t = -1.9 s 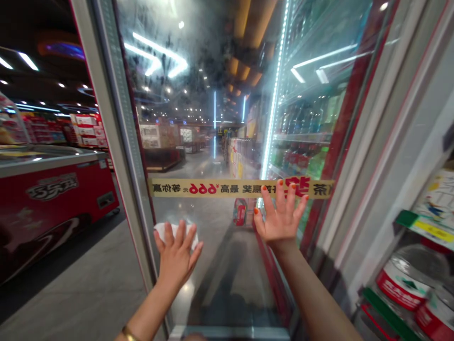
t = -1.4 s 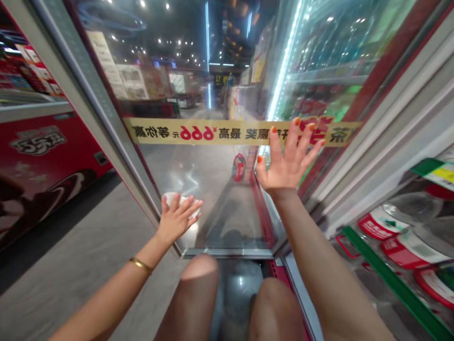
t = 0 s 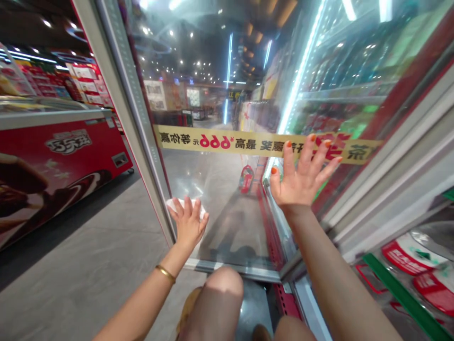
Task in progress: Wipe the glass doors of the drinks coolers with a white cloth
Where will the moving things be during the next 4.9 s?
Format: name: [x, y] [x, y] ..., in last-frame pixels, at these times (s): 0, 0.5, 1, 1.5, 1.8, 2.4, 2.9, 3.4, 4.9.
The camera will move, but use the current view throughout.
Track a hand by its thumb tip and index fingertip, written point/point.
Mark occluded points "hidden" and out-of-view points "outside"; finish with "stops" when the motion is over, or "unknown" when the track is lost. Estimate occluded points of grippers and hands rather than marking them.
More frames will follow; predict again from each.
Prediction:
white cloth: [186, 209] [186, 168] [217, 157] [237, 169] [240, 199] [259, 150] [287, 137] [279, 145] [212, 170]
glass cooler door with yellow banner: [245, 121] [249, 120] [254, 119] [256, 120] [248, 118] [256, 119] [259, 117] [251, 117] [258, 119]
left hand: [209, 215]/[206, 198] [218, 183]/[213, 160] [248, 188]/[250, 161] [259, 193]/[266, 169] [252, 214]/[270, 202] [281, 185]/[299, 157] [301, 174]/[334, 144] [290, 175]/[323, 148] [232, 186]/[233, 164]
right hand: [274, 170]/[287, 144] [247, 219]/[249, 205] [270, 222]/[288, 214] [273, 224]/[290, 214] [278, 225]/[296, 216] [274, 225]/[298, 218] [275, 225]/[299, 219] [276, 226]/[300, 219] [249, 217]/[264, 208]

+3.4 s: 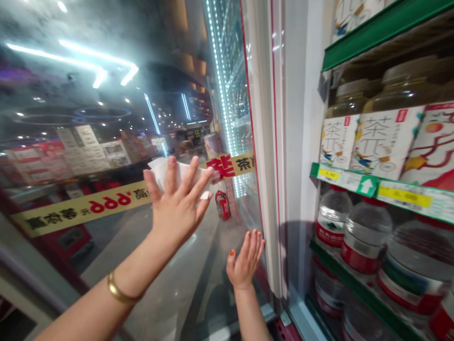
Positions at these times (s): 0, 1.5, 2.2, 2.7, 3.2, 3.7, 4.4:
white cloth: [179, 178] [140, 218] [132, 262] [123, 263] [141, 240] [207, 235] [158, 215]
glass cooler door with yellow banner: [157, 161] [178, 158] [170, 162] [174, 161] [173, 162] [174, 159] [171, 159]
left hand: [207, 197]/[212, 170] [172, 226]/[157, 205] [167, 254]/[149, 241] [149, 257]/[135, 243] [171, 240]/[159, 223] [217, 242]/[219, 227] [191, 215]/[171, 201]
right hand: [232, 248]/[247, 232] [205, 251]/[209, 235] [190, 228]/[179, 212] [188, 226]/[179, 209] [214, 211]/[202, 199] [220, 206]/[202, 194] [223, 203]/[207, 185]

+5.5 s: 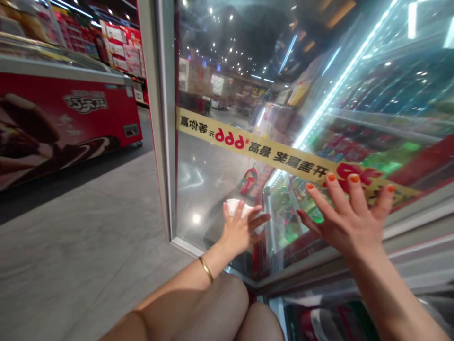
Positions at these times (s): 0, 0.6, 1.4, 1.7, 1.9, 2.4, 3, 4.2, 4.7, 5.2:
white cloth: hidden [198, 210] [232, 217] [206, 172] [233, 189] [214, 149] [273, 115] [252, 158] [179, 159] [180, 166]
glass cooler door with yellow banner: [262, 127] [263, 123] [264, 129] [264, 125] [264, 120] [269, 118] [282, 115] [278, 117] [271, 128] [271, 129]
right hand: [297, 210]/[306, 186] [277, 190]/[280, 160] [281, 185]/[282, 156] [278, 183]/[282, 153] [276, 182]/[278, 154] [286, 185]/[323, 151] [285, 182]/[328, 153] [287, 199]/[353, 193] [241, 187]/[255, 166] [244, 187]/[254, 166]

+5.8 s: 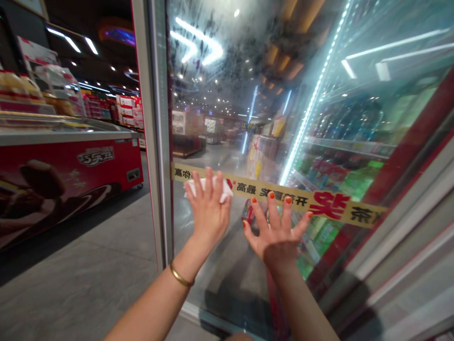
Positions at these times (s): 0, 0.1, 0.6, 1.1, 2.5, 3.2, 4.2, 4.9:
white cloth: [209, 189] [231, 215] [224, 213] [233, 218] [218, 215] [226, 214] [230, 242] [230, 248]
left hand: [225, 203]/[219, 182] [236, 221]/[240, 203] [237, 221]/[245, 203] [244, 224]/[259, 211] [240, 202]/[239, 183] [247, 211]/[256, 196] [252, 242]/[258, 226] [227, 248]/[231, 247]
right hand: [246, 220]/[251, 200] [247, 222]/[252, 203] [261, 227]/[269, 208] [271, 225]/[280, 206] [276, 226]/[283, 208] [273, 223]/[281, 207] [281, 225]/[290, 204] [258, 250]/[256, 234]

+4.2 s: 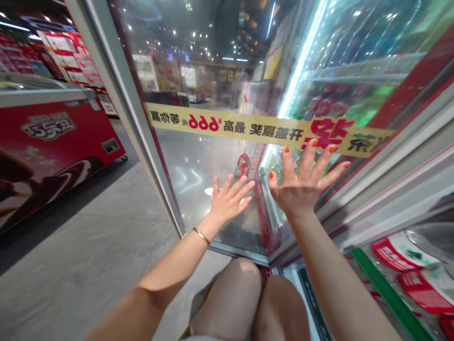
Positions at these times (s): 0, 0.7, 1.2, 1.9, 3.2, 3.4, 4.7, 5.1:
white cloth: [221, 195] [223, 201] [230, 198] [179, 185] [252, 194] [197, 180] [290, 196] [277, 198]
glass cooler door with yellow banner: [245, 104] [248, 105] [243, 105] [242, 105] [243, 102] [239, 107] [245, 100] [233, 101]
left hand: [243, 192]/[247, 176] [220, 201]/[224, 200] [236, 208]/[236, 193] [202, 188]/[183, 172] [257, 209]/[268, 193] [225, 192]/[220, 171] [283, 220]/[308, 203] [201, 193]/[213, 174]
right hand: [271, 172]/[281, 148] [249, 198]/[246, 185] [250, 201]/[245, 187] [245, 197]/[243, 183] [284, 202]/[300, 185] [282, 201]/[302, 186] [289, 216]/[324, 204] [259, 209]/[282, 194]

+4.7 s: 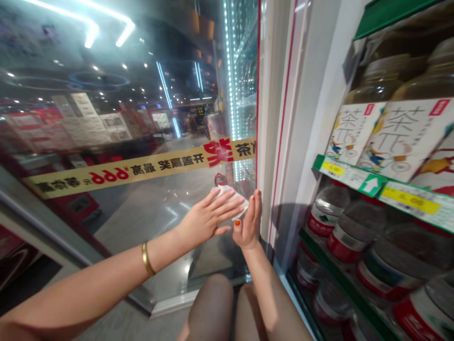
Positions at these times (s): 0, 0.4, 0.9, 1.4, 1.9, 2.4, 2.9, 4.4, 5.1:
white cloth: [231, 203] [218, 208] [219, 218] [211, 228] [215, 212] [214, 214] [206, 212] [245, 192] [202, 230]
glass cooler door with yellow banner: [163, 140] [149, 144] [150, 148] [158, 147] [156, 143] [165, 148] [167, 147] [163, 146] [168, 145]
left hand: [232, 226]/[243, 204] [142, 224]/[136, 204] [168, 213]/[167, 191] [186, 207]/[186, 185] [187, 206]/[187, 184] [187, 205]/[189, 181] [168, 233]/[162, 217] [168, 228]/[162, 214] [171, 227]/[165, 214]
right hand: [235, 221]/[250, 201] [206, 222]/[218, 203] [209, 217]/[227, 202] [201, 220]/[217, 204] [203, 215]/[210, 197] [202, 222]/[197, 204] [196, 222]/[191, 204] [219, 202]/[223, 182] [198, 229]/[185, 215]

